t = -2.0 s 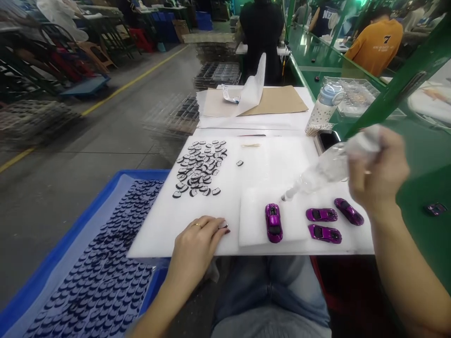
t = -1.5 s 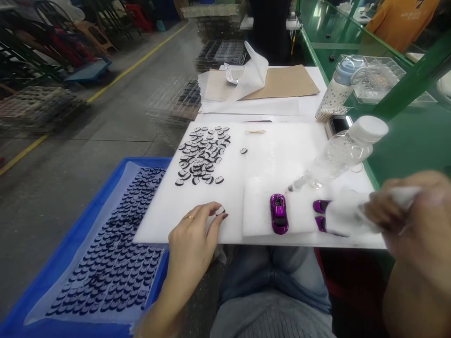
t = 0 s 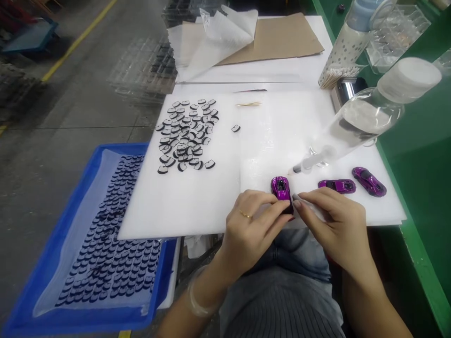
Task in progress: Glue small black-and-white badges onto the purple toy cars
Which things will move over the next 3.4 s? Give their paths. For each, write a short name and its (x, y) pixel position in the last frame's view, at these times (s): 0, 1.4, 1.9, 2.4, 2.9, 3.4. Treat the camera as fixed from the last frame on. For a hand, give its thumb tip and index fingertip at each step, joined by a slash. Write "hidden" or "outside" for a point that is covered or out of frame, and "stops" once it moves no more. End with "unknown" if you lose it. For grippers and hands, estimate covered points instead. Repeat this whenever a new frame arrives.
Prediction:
white wiping cloth: (303, 201) (370, 187) stops
glue syringe: (306, 164) (306, 164) (306, 164) (306, 164) (364, 173) (376, 189)
purple toy car: (282, 193) (285, 197) (443, 228) outside outside hidden
purple toy car: hidden hidden hidden (340, 198) (284, 209) (288, 207)
left hand: (287, 211)/(288, 201) (288, 215)/(285, 192) (281, 211)/(287, 197) (289, 218)/(287, 188) (289, 229)/(294, 207) (296, 221)/(292, 195)
right hand: (295, 200)/(295, 199) (307, 187)/(322, 169) outside (358, 210)/(367, 197) (309, 181)/(299, 186) outside/(358, 212)

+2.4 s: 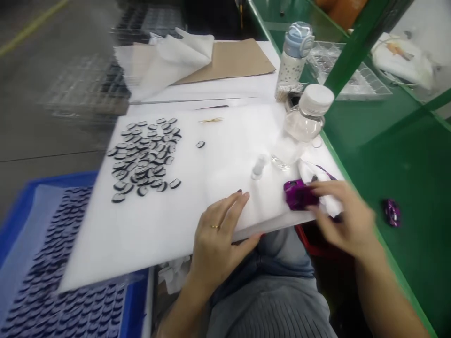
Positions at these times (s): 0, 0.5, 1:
glue syringe: (259, 167) (301, 173) (312, 184)
purple toy car: (300, 195) (250, 214) (252, 213)
left hand: (257, 222)/(249, 195) (257, 232)/(257, 212) (261, 224)/(253, 201)
right hand: (314, 203)/(317, 191) (259, 186)/(252, 192) (346, 165)/(301, 205)

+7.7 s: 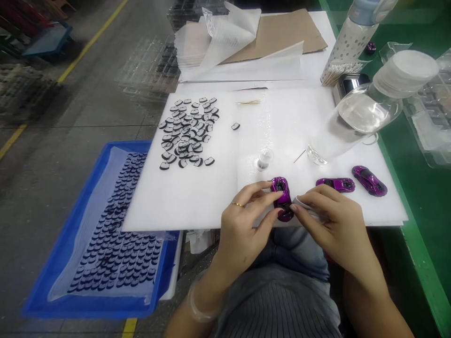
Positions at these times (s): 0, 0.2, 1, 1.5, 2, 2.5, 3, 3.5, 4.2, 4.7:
white wiping cloth: (302, 202) (301, 203) (299, 210) (353, 188) (369, 174) stops
glue syringe: (264, 160) (264, 160) (264, 160) (264, 160) (264, 160) (264, 160) (264, 160) (264, 160) (337, 161) (372, 191)
purple toy car: (282, 197) (281, 197) (281, 197) (281, 198) (369, 198) outside outside outside hidden hidden
purple toy car: (369, 180) (369, 180) (369, 180) (375, 181) (380, 181) (386, 182) outside (271, 200) (283, 210) (285, 206)
left hand: (277, 205)/(281, 194) (277, 206)/(283, 195) (282, 212)/(283, 193) (287, 215)/(283, 201) (281, 208)/(280, 191) (281, 209)/(283, 197) (281, 210)/(285, 196) (271, 216)/(272, 202) (287, 221)/(290, 196) (288, 220)/(289, 192)
right hand: (295, 204)/(296, 209) (296, 206)/(296, 210) (300, 201)/(300, 209) (342, 175)/(351, 174) (362, 209)/(382, 192) (380, 187)/(385, 168) (426, 179)/outside (295, 166)/(315, 162) (280, 166)/(274, 179) (447, 185)/(355, 217)

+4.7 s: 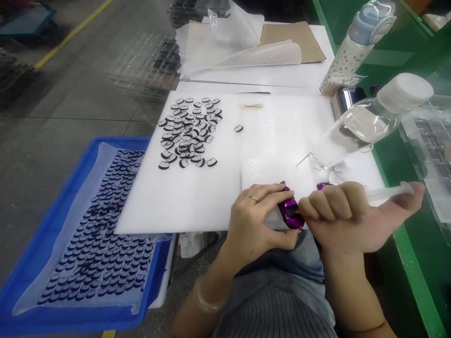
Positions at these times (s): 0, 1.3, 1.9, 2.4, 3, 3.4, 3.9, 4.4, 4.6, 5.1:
clear plastic bottle with white cap: (368, 124) (368, 124) (368, 124) (368, 124) (368, 124) (368, 124) (368, 124) (440, 132) (411, 131) (370, 126)
white wiping cloth: (345, 175) (345, 175) (345, 175) (347, 178) (348, 179) (365, 164) (403, 132) (385, 164) outside (433, 193)
glue syringe: (373, 195) (382, 204) (384, 226) (405, 206) (286, 167) stops
purple toy car: (290, 208) (290, 208) (291, 208) (292, 208) (284, 194) stops
small black badge piece: hidden hidden hidden hidden hidden hidden hidden (205, 198) (206, 196) (277, 223)
left hand: (292, 222)/(294, 194) (292, 220)/(293, 193) (294, 220)/(293, 195) (293, 220)/(294, 197) (171, 232)/(170, 221) (153, 225)/(146, 223) unknown
right hand: (445, 191)/(359, 219) outside/(358, 223) (335, 219)/(359, 242) (305, 190)/(331, 222) (348, 165)/(350, 168) unknown

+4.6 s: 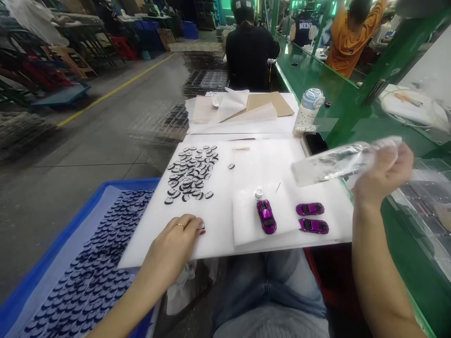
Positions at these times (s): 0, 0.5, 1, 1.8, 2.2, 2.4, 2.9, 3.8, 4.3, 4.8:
clear plastic bottle with white cap: (342, 161) (312, 161) stops
white wiping cloth: (377, 155) (338, 200) (284, 212) (287, 222) (282, 221) (281, 220) (300, 218) (330, 202) stops
purple toy car: (266, 216) (266, 216) (266, 216) (265, 215) (265, 216) (266, 216) (267, 216) (335, 228) (398, 239) hidden
purple toy car: hidden (342, 170) (342, 170) (342, 170) (342, 170) (342, 170) (342, 170) (342, 170) (280, 221) (259, 219)
small black badge piece: (202, 226) (252, 232) (258, 231) (269, 224) (268, 222) (268, 222) hidden hidden hidden hidden
left hand: (197, 227)/(200, 227) (246, 232)/(258, 224) (255, 229)/(262, 223) (270, 224)/(268, 214) (263, 219)/(266, 211) (263, 221)/(266, 210) (268, 230)/(268, 217) (268, 231)/(265, 222) (272, 241)/(259, 213) (262, 243)/(261, 240)
right hand: (376, 145)/(369, 137) (321, 202)/(317, 207) (270, 232)/(261, 234) (275, 218)/(275, 220) (275, 219)/(276, 222) (277, 218)/(276, 220) (299, 209)/(298, 208) (381, 197)/(389, 197) (299, 225)/(294, 214) (270, 208)/(266, 199)

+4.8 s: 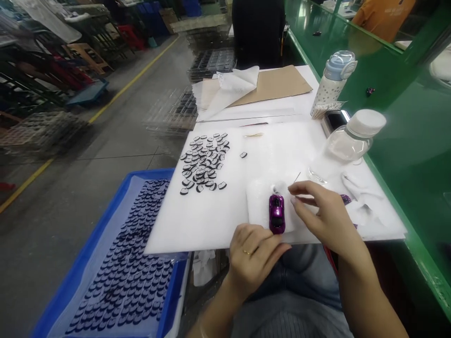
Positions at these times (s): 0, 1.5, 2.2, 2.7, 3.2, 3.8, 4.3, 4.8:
glue syringe: (279, 189) (346, 207) (350, 231) (351, 234) (269, 173) stops
purple toy car: (277, 213) (287, 220) (290, 221) stops
thin metal needle: (297, 177) (297, 177) (297, 177) (297, 177) (298, 194) (301, 219) (307, 209) (298, 191)
left hand: (281, 238)/(280, 235) (296, 230)/(287, 205) (298, 231)/(289, 205) (301, 228)/(289, 206) (301, 236)/(287, 208) (303, 234)/(286, 207) (303, 236)/(288, 208) (300, 239)/(287, 209)
right hand: (289, 201)/(285, 191) (366, 203)/(332, 226) (318, 233)/(330, 248) (285, 220)/(335, 243) (289, 167)/(270, 164) (306, 219)/(298, 213) (309, 212)/(304, 198) (299, 191)/(289, 188)

